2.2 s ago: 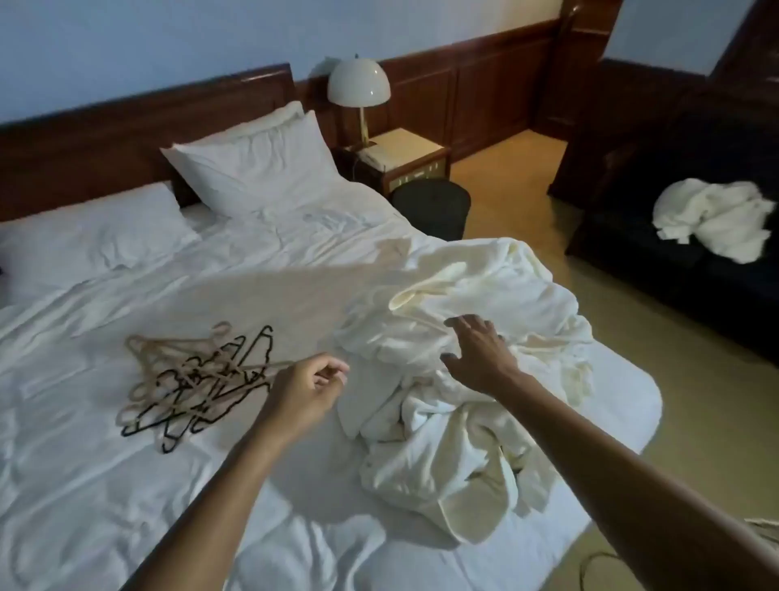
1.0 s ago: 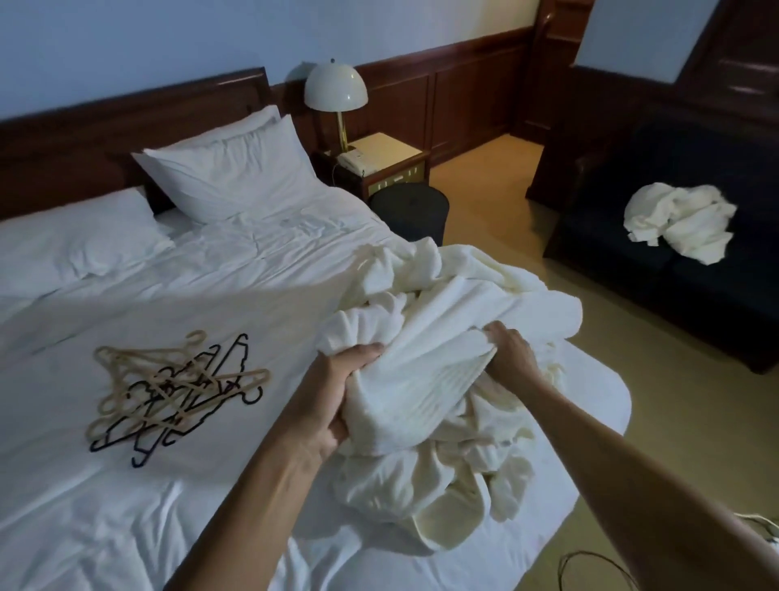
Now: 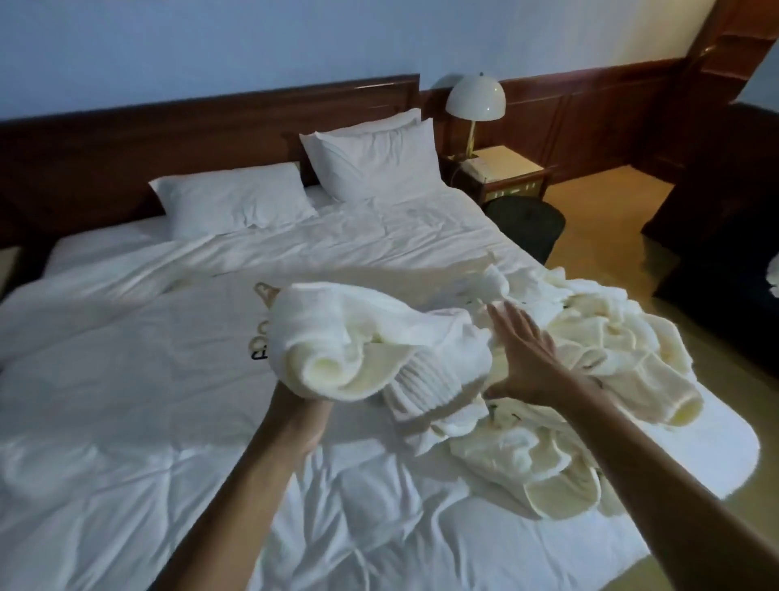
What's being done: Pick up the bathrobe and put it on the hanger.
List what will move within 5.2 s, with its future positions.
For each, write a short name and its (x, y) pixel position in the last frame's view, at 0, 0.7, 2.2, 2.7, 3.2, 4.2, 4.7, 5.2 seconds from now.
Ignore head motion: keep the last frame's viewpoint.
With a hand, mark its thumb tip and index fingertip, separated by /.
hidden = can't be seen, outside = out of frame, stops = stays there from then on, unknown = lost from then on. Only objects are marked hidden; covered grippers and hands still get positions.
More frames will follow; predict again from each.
white bathrobe with pocket logo: (389, 353) (345, 426) (376, 471) (403, 442) (398, 451) (297, 554) (331, 523) (276, 445)
crumpled white bathrobe: hidden (526, 370) hidden (582, 328) (556, 323) stops
left hand: (362, 362)/(342, 337) (309, 510)/(283, 451) (326, 456)/(315, 451) (362, 427)/(345, 435) (344, 426)/(351, 380) (265, 466)/(269, 443) (270, 527)/(250, 507) (230, 382)/(209, 356)
right hand: (483, 395)/(490, 305) (260, 489)/(277, 421) unknown

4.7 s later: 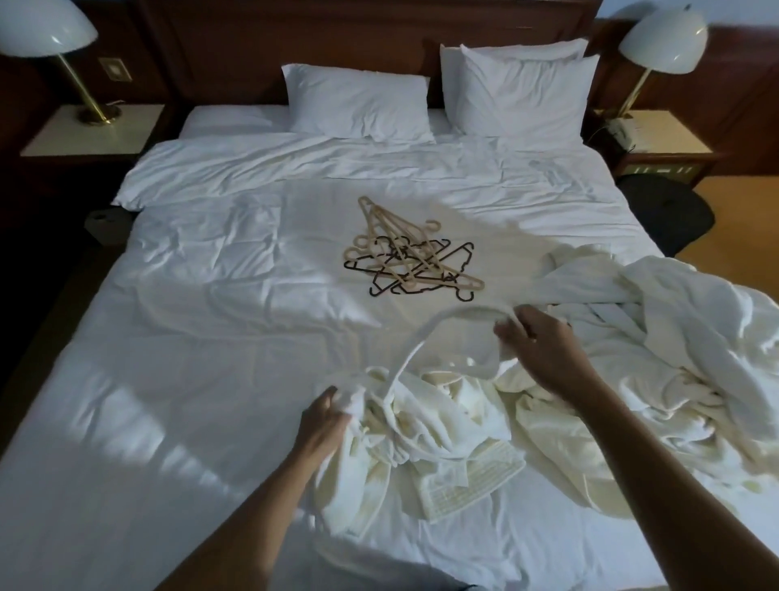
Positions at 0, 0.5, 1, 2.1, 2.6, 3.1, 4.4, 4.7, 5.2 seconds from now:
white bathrobe with pocket logo: (420, 433) (408, 346) (415, 359) (461, 370) (453, 353) (452, 349) (394, 330) (400, 341) (423, 323)
beige plastic hanger: (421, 256) (421, 256) (421, 256) (421, 256) (421, 256) (421, 256) (402, 249) (415, 245) (456, 260)
left hand: (357, 414)/(337, 392) (381, 273)/(362, 243) (350, 240)/(361, 238) (449, 344)/(431, 297) (443, 240)/(447, 277) (427, 307)/(417, 286) (337, 269)/(349, 278) (368, 312)/(361, 314) (322, 197)/(347, 219)
right hand: (500, 328)/(505, 329) (437, 253)/(460, 244) (497, 296)/(521, 256) (459, 238)/(461, 271) (448, 322)/(451, 265) (432, 266)/(437, 286) (439, 278)/(441, 268) (445, 284)/(458, 273) (513, 302)/(520, 277)

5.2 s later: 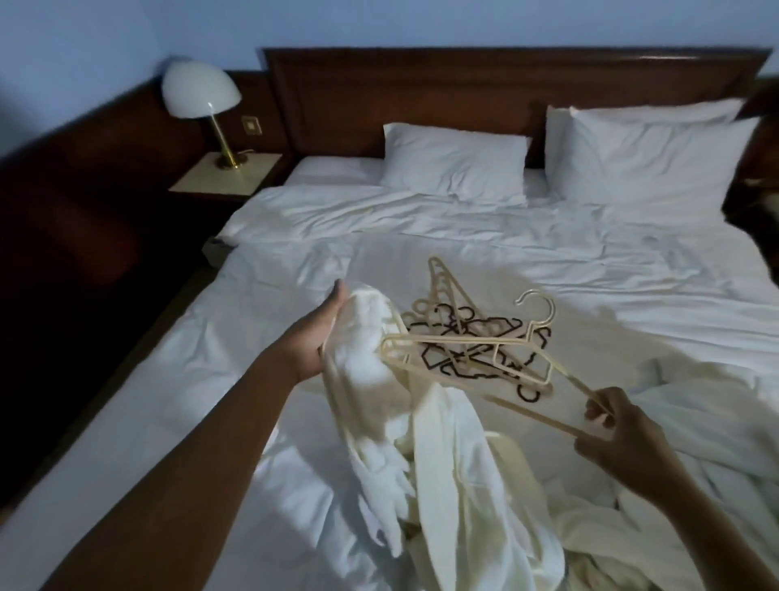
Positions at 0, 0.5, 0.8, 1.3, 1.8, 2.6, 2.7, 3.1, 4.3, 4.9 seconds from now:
white bathrobe with pocket logo: (438, 457) (453, 468) (478, 512) (471, 492) (495, 447) (503, 425) (506, 424) (483, 365) (460, 446) (453, 477)
beige plastic hanger: (505, 372) (560, 269) (506, 208) (642, 129) (619, 172) (743, 70) (703, 80) (684, 41) (494, 325) (431, 400)
left hand: (347, 285)/(376, 308) (410, 282)/(411, 272) (450, 371)/(437, 323) (379, 343)/(393, 326) (372, 270)/(365, 280) (359, 334)/(349, 330) (343, 293)/(339, 286) (366, 22)/(357, 25) (391, 241)/(414, 246) (383, 289)/(423, 276)
right hand: (575, 449)/(589, 418) (507, 402)/(548, 403) (506, 360)/(505, 352) (563, 322)/(571, 312) (612, 320)/(627, 318) (637, 254)/(633, 251) (650, 261)/(647, 259) (720, 206)/(747, 196) (611, 439)/(618, 368) (543, 479)/(533, 376)

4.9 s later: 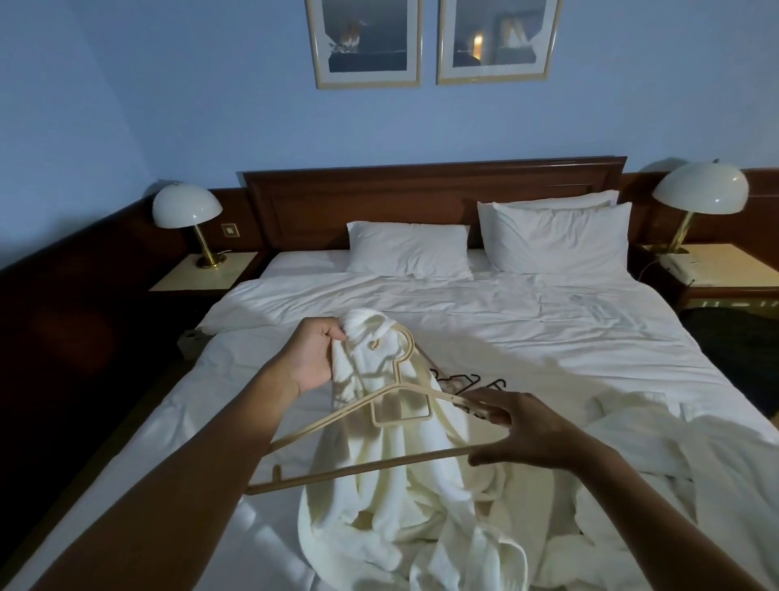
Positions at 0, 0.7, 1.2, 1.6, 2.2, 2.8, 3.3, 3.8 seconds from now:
white bathrobe with pocket logo: (408, 481) (408, 497) (411, 499) (415, 496) (412, 500) (404, 499) (408, 524) (420, 535)
beige plastic hanger: (389, 429) (397, 428) (395, 425) (392, 426) (393, 412) (406, 414) (425, 442) (429, 455)
left hand: (344, 340)/(373, 330) (380, 352)/(373, 339) (384, 364)/(379, 339) (379, 352)/(374, 338) (395, 337)/(378, 325) (407, 338)/(381, 330) (394, 357)/(390, 360) (410, 387)/(391, 370)
right hand: (468, 465)/(459, 394) (475, 384)/(473, 397) (469, 400)/(461, 415) (469, 401)/(461, 415) (465, 407)/(456, 421) (429, 355)/(425, 367) (436, 348)/(439, 348) (435, 361)/(437, 364)

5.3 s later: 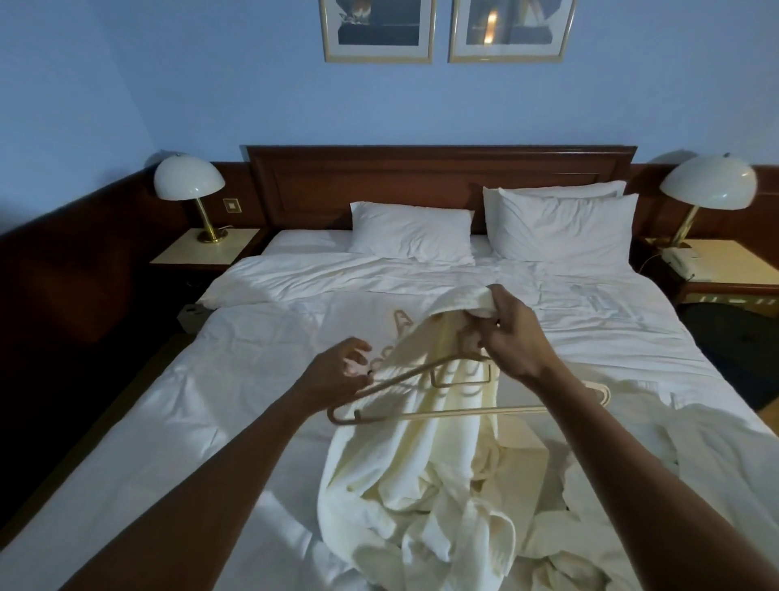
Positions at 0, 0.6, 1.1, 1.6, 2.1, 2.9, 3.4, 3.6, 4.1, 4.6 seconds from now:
white bathrobe with pocket logo: (426, 457) (417, 436) (426, 449) (434, 461) (431, 439) (425, 426) (420, 445) (418, 441) (445, 423) (449, 391)
beige plastic hanger: (463, 384) (514, 380) (495, 376) (474, 411) (466, 374) (455, 339) (446, 354) (436, 348) (415, 322) (451, 255)
left hand: (375, 375)/(374, 354) (348, 304)/(336, 313) (444, 364)/(430, 345) (449, 363)/(425, 374) (436, 327)/(424, 341) (397, 345)/(399, 339) (393, 334)/(380, 336) (382, 324)/(372, 324) (372, 311)/(359, 322) (400, 247)/(388, 251)
right hand: (471, 316)/(477, 313) (514, 312)/(517, 298) (470, 291)/(470, 291) (461, 293)/(470, 325) (462, 272)/(454, 288) (492, 254)/(475, 278) (476, 268)/(454, 286) (473, 364)/(469, 358) (532, 297)/(541, 297) (518, 258)/(532, 237)

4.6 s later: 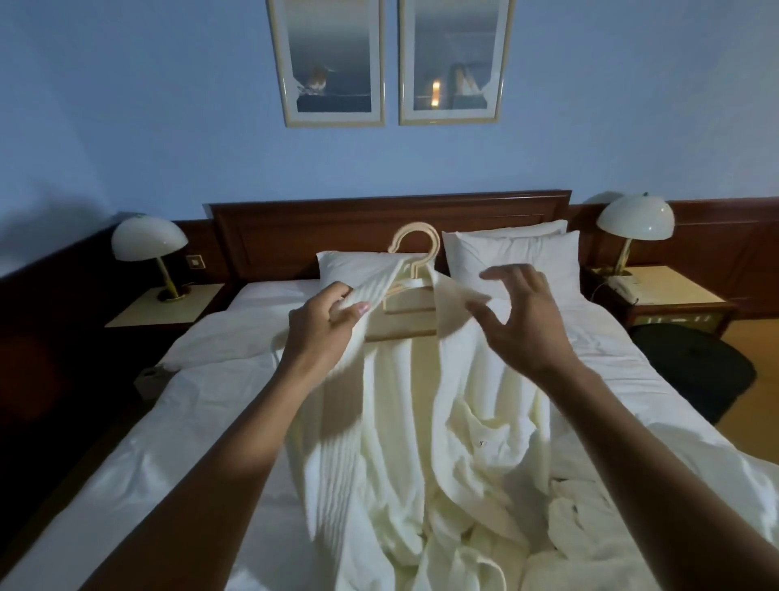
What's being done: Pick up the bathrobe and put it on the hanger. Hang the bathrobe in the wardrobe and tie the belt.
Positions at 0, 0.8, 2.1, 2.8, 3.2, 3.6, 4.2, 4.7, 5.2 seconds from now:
white bathrobe with pocket logo: (420, 439) (446, 377) (405, 365) (380, 369) (395, 369) (394, 392) (318, 451) (10, 550) hidden
beige plastic hanger: (411, 305) (427, 248) (396, 222) (355, 231) (352, 225) (399, 244) (292, 284) outside hidden
left hand: (362, 301)/(351, 305) (388, 266)/(390, 257) (383, 171)/(353, 183) (338, 201)/(329, 169) (339, 193)/(321, 174) (381, 217)/(376, 196) (225, 353)/(186, 266) outside unknown
right hand: (471, 304)/(482, 283) (451, 237)/(468, 246) (437, 202)/(441, 194) (495, 256)/(505, 269) (526, 233)/(541, 262) (424, 241)/(440, 227) (337, 266)/(352, 264) outside unknown

